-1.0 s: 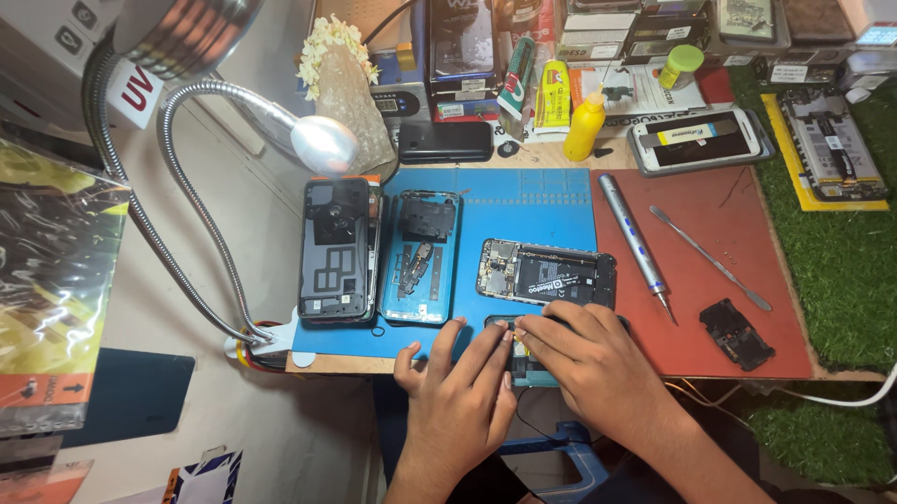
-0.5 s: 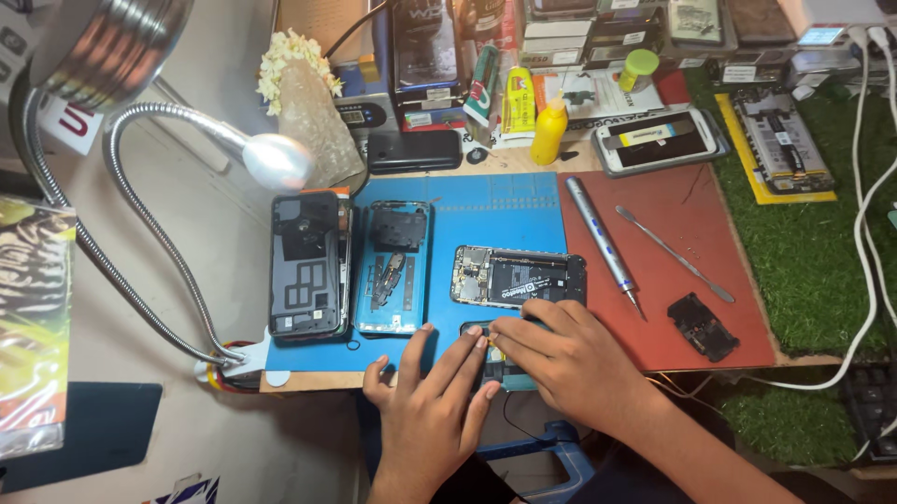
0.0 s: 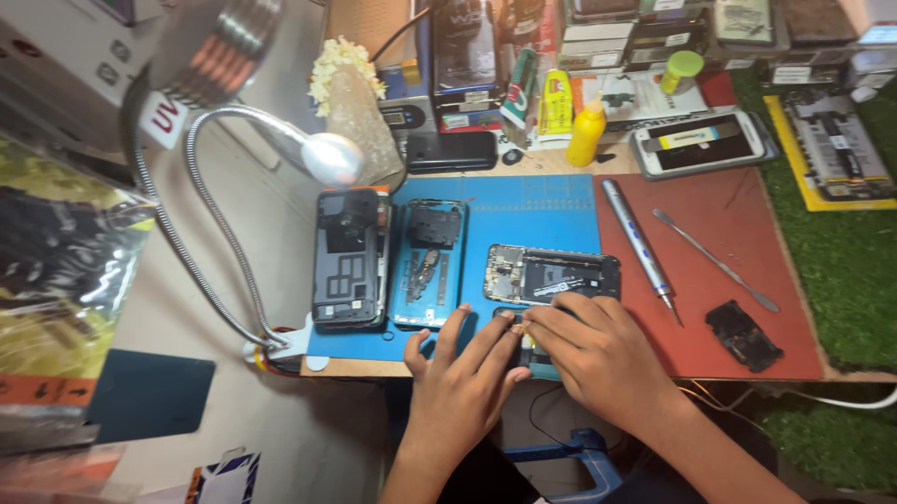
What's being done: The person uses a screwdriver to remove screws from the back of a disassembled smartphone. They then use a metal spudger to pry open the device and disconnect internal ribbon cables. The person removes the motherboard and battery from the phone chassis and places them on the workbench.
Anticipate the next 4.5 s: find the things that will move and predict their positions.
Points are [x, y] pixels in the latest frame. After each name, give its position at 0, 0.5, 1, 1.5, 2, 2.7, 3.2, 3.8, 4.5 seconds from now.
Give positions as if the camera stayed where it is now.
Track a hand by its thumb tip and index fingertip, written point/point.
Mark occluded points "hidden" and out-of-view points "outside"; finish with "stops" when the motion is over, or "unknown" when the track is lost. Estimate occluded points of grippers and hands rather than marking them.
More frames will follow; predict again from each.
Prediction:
left hand: [524, 372]/[512, 327] [521, 374]/[507, 330] [524, 374]/[496, 324] [500, 334]/[498, 313] [503, 342]/[503, 320] [506, 357]/[508, 350] [510, 351]/[511, 336] [511, 347]/[515, 328] [516, 345]/[517, 325]
right hand: [550, 350]/[528, 323] [557, 350]/[527, 323] [552, 352]/[526, 326] [556, 352]/[531, 328] [548, 340]/[537, 317] [526, 351]/[527, 338] [528, 342]/[528, 333] stops

